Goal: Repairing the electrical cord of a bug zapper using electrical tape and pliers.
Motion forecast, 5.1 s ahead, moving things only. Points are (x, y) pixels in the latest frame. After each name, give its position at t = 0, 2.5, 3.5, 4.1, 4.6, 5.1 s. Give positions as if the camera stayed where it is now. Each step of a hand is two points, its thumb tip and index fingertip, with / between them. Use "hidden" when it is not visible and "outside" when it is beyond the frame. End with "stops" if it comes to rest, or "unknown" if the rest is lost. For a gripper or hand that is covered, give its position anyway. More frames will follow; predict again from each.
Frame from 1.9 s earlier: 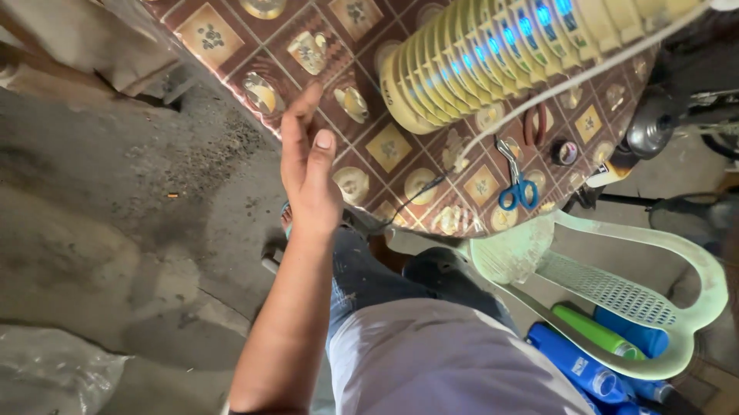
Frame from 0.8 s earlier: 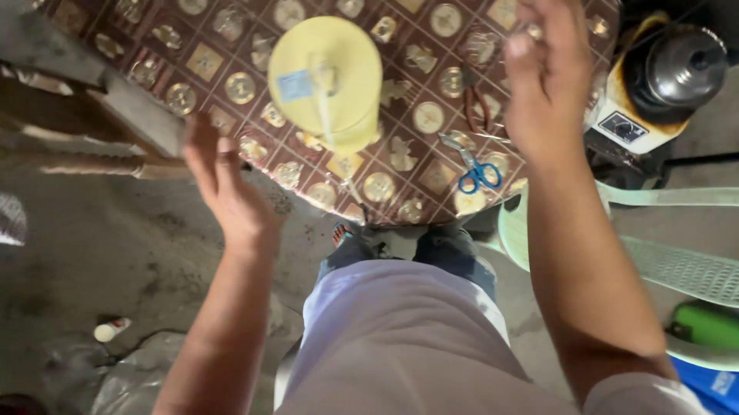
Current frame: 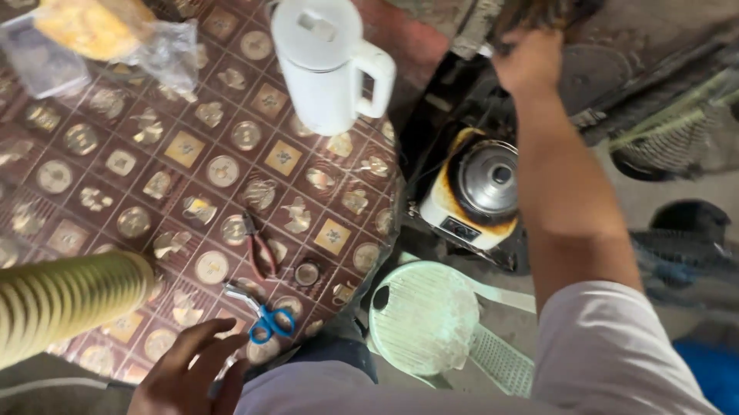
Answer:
black power cord with plug: hidden hidden (46, 371) (252, 226) outside outside
left hand: (241, 359)/(240, 337) outside outside outside (140, 374)/(130, 368) (47, 412)/outside

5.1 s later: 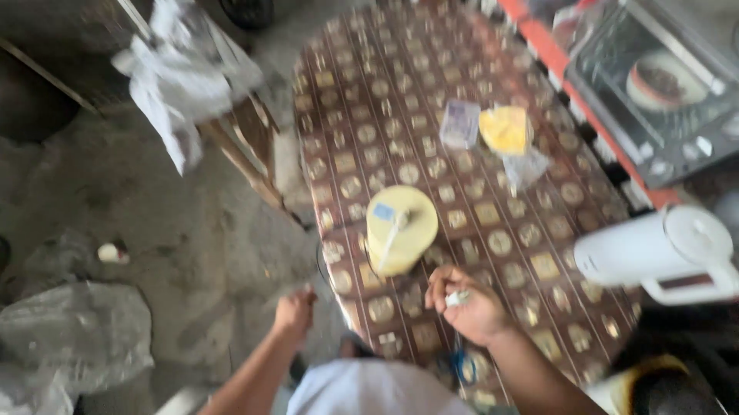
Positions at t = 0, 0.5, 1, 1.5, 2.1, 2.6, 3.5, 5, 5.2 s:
yellow bug zapper: (400, 228) (400, 228) (400, 228) (400, 228) (400, 228) (400, 228) (400, 228) (418, 244) (415, 238)
black power cord with plug: (323, 267) (400, 294) (400, 294) (400, 294) (400, 294) (405, 306) (381, 316) (477, 240) (475, 230)
blue-handled scissors: (462, 361) (462, 361) (453, 358) (538, 392) (554, 358) stops
left hand: (312, 289)/(314, 305) (372, 315)/(366, 306) (424, 343)/(425, 329) (460, 352)/(462, 341) (398, 331)/(396, 323) (352, 260)/(331, 241) (364, 260)/(369, 263) (431, 230)/(408, 198) (426, 218)/(404, 198)
right hand: (452, 285)/(437, 281) (538, 320)/(538, 314) (457, 364)/(477, 345) (537, 407)/(559, 392) (529, 361)/(520, 344) (516, 351)/(519, 342) (415, 325)/(412, 315) (407, 297)/(405, 289) (410, 296)/(406, 286)

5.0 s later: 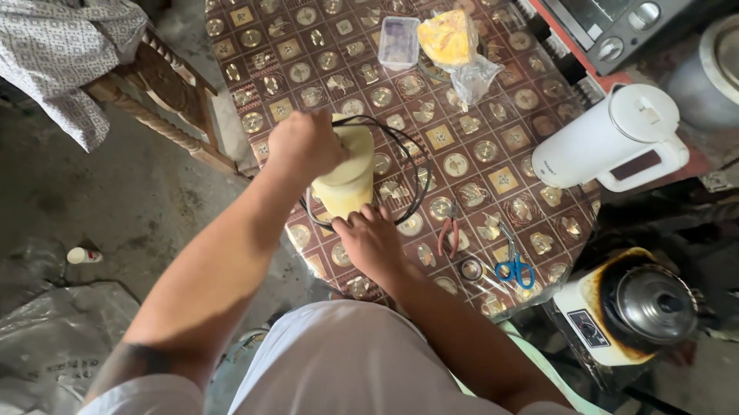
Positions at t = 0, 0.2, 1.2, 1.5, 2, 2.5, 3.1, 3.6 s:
yellow bug zapper: (344, 171) (340, 164) (135, 215) (29, 214) outside outside outside outside
black power cord with plug: (410, 156) (407, 146) (156, 192) (34, 179) outside outside outside outside
red-handled pliers: (449, 232) (449, 232) (444, 233) (369, 193) (250, 39) outside outside outside
left hand: (351, 152)/(321, 122) (344, 139)/(318, 122) (101, 202)/(79, 189) outside outside outside outside outside
right hand: (344, 228)/(341, 221) (345, 226)/(340, 217) (415, 227)/(431, 231) (355, 189)/(352, 189) (228, 27)/(226, 34) outside outside outside

